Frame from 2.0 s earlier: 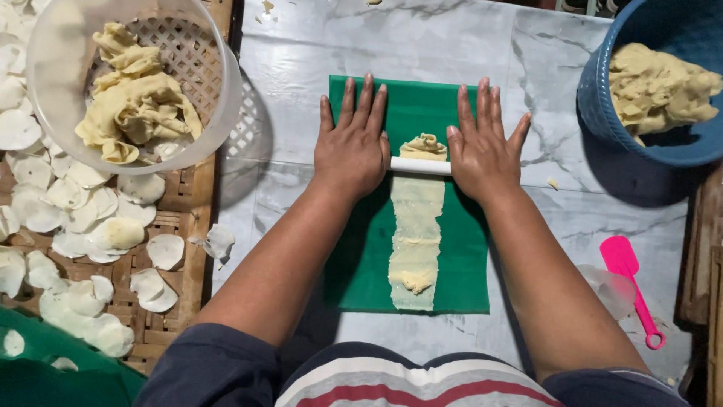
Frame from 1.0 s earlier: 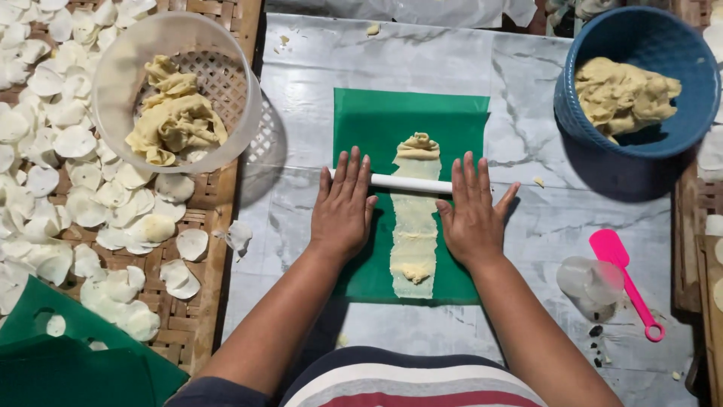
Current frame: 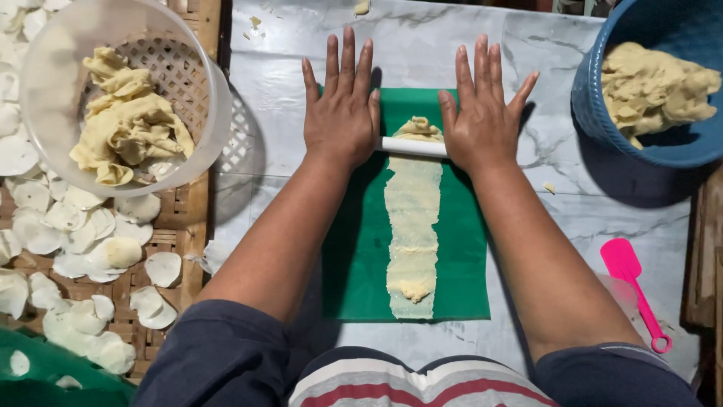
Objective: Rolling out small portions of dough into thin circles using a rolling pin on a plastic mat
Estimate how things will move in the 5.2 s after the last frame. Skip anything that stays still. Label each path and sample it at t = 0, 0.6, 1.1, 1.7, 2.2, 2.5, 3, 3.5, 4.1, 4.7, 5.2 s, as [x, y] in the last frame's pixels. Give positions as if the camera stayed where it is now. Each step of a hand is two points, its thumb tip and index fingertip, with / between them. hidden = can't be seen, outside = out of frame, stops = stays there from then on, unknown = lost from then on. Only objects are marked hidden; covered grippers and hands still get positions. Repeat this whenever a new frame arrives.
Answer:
white rolling pin: [407, 146] [397, 182] [397, 127] [398, 143] [405, 179] [418, 183] [419, 169] [422, 152] [419, 193] [419, 152] [420, 171]
green plastic mat: [406, 203] [406, 203] [414, 200] [416, 199] [407, 231] [406, 243] stops
flattened dough strip: [413, 222] [419, 240] [422, 205] [423, 217] [415, 282] [415, 282] [416, 267] [415, 250] stops
small dough lump: [418, 129] [422, 133] [420, 110] [419, 109] [425, 166] [425, 166] [425, 158] [423, 138] [424, 143] [422, 137] [427, 137]
left hand: [377, 91]/[368, 41] [378, 182]/[368, 140] [378, 79]/[367, 34] [383, 104]/[371, 54] [394, 260]/[370, 207] [383, 223]/[370, 182] [385, 163]/[373, 122] [386, 120]/[374, 79] [382, 195]/[369, 152] [379, 119]/[365, 79] [382, 148]/[368, 104]
right hand: [442, 91]/[461, 46] [438, 182]/[453, 142] [444, 75]/[464, 25] [439, 100]/[466, 60] [429, 212]/[447, 188] [455, 196]/[455, 174] [443, 173]/[458, 130] [439, 130]/[457, 91] [435, 218]/[461, 172] [436, 124]/[457, 85] [434, 161]/[465, 116]

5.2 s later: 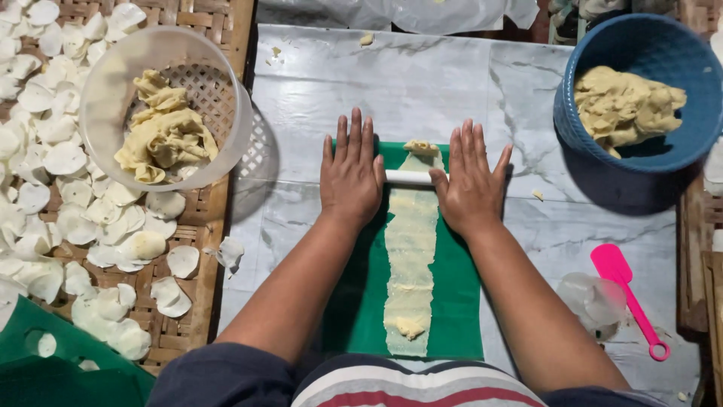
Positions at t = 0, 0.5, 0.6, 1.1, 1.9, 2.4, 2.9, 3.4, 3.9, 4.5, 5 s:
white rolling pin: [416, 177] [418, 151] [419, 147] [420, 142] [419, 137] [419, 135] [434, 138] [413, 168] [407, 142] [409, 142] [422, 126]
small dough lump: [421, 148] [420, 139] [419, 135] [418, 127] [444, 107] [398, 156] [398, 156] [398, 156] [386, 121] [388, 100] [388, 100]
left hand: [381, 157]/[370, 119] [379, 110]/[368, 72] [379, 98]/[368, 62] [378, 80]/[361, 47] [372, 68]/[353, 37] [371, 66]/[352, 34] [381, 95]/[373, 47] [371, 145]/[363, 107] [367, 92]/[354, 54] [367, 101]/[353, 64] [357, 62]/[337, 33]
right hand: [428, 169]/[455, 129] [434, 111]/[447, 78] [432, 100]/[447, 67] [422, 128]/[422, 131] [457, 105]/[453, 106] [432, 141]/[438, 120] [454, 151]/[447, 135] [413, 167]/[427, 126] [406, 107]/[427, 72] [412, 105]/[423, 73] [434, 133]/[438, 120]

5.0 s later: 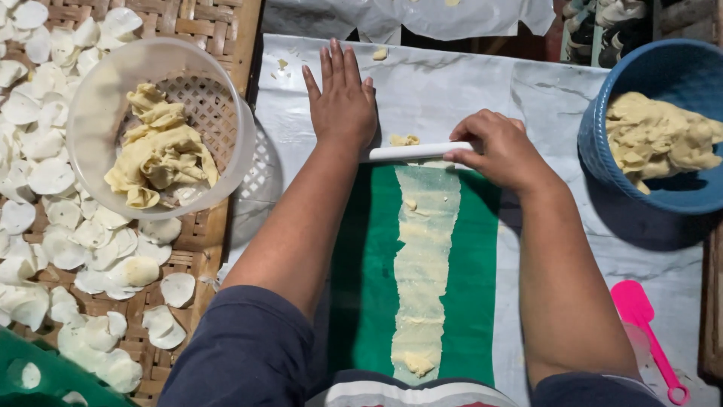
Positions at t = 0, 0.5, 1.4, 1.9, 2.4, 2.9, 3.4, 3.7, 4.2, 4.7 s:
white rolling pin: [436, 150] [450, 139] [525, 295] [498, 325] [375, 336] [429, 298] [382, 307] [376, 302] [437, 318] [433, 338]
small dough lump: [404, 140] [404, 140] [358, 345] outside [374, 374] [372, 361] [376, 372] [379, 367] [382, 403] [382, 391]
left hand: [368, 80]/[347, 47] [365, 78]/[373, 71] [351, 300]/[359, 293] [380, 385]/[379, 357] outside/[407, 382] outside/[405, 380] [364, 396]/[359, 366] [385, 387]/[375, 357] [368, 400]/[369, 374] outside/[390, 405]
right hand: [448, 159]/[453, 145] [500, 167]/[506, 155] [543, 360]/[554, 352] [513, 387]/[525, 385] [412, 385]/[414, 375] [429, 368]/[431, 358] [389, 378]/[401, 371] [389, 371]/[395, 374] [436, 391]/[447, 371] [457, 392]/[462, 373]

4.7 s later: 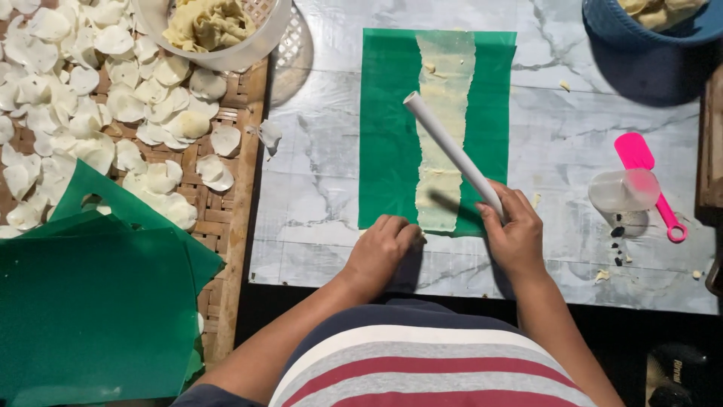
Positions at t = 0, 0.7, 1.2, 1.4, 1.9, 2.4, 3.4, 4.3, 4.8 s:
white rolling pin: [458, 158] [446, 168] [422, 205] [425, 203] [431, 215] [432, 218] [423, 194] [433, 223] [429, 192]
small dough lump: [413, 208] [413, 200] [411, 194] [412, 191] [409, 199] [408, 198] [411, 176] stops
left hand: [413, 237]/[419, 230] [407, 202]/[398, 177] [382, 175]/[365, 136] [397, 177]/[381, 143] [401, 218]/[388, 179] [390, 216]/[382, 180] [377, 156]/[359, 120] [384, 200]/[364, 165] [385, 143]/[364, 108]
right hand: [479, 205]/[484, 184] [481, 208]/[482, 194] [442, 213]/[436, 189] [444, 198]/[448, 166] [453, 218]/[465, 182] [449, 221]/[469, 184] [454, 178]/[469, 140] [471, 202]/[474, 166] [461, 153]/[472, 117]

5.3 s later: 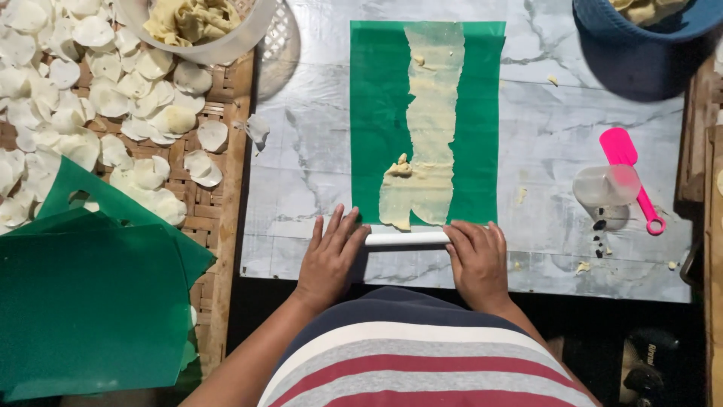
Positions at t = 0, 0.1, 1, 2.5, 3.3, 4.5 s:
white rolling pin: [413, 239] [411, 244] [417, 169] [415, 137] [411, 119] [409, 80]
flattened dough strip: [432, 124] [432, 124] [431, 119] [429, 113] [424, 109] [420, 107]
small dough lump: [400, 167] [400, 167] [402, 154] [406, 125] [405, 98] [405, 68]
left hand: [359, 243]/[369, 225] [355, 242]/[365, 234] [384, 154]/[371, 121] [371, 119]/[357, 83] [371, 79]/[353, 40] [373, 22]/outside
right hand: [447, 246]/[445, 227] [445, 256]/[444, 239] [443, 155]/[457, 122] [445, 116]/[449, 75] [443, 77]/[454, 36] [436, 33]/outside

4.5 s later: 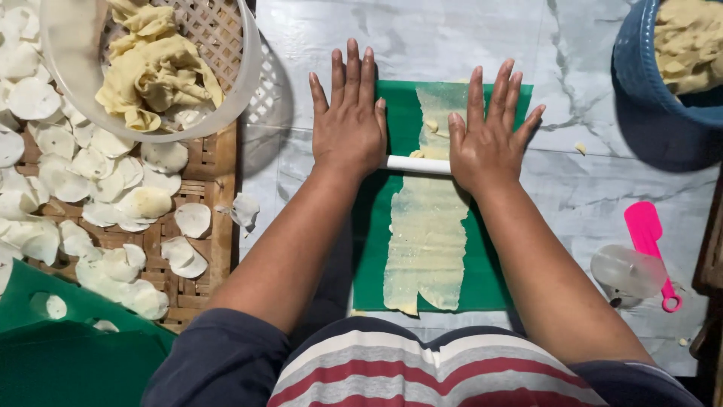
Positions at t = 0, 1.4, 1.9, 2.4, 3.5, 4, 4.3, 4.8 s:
white rolling pin: [421, 166] [424, 130] [423, 141] [425, 130] [424, 118] [413, 76] [426, 67] [492, 19]
left hand: [381, 100]/[366, 50] [375, 77]/[359, 26] [388, 96]/[358, 47] [377, 109]/[362, 67] [374, 88]/[363, 39] [378, 1]/outside outside [448, 211]/[455, 164]
right hand: [454, 112]/[480, 66] [465, 87]/[484, 34] [452, 110]/[478, 64] [459, 113]/[485, 68] [462, 89]/[477, 39] outside outside [522, 86]/[526, 75]

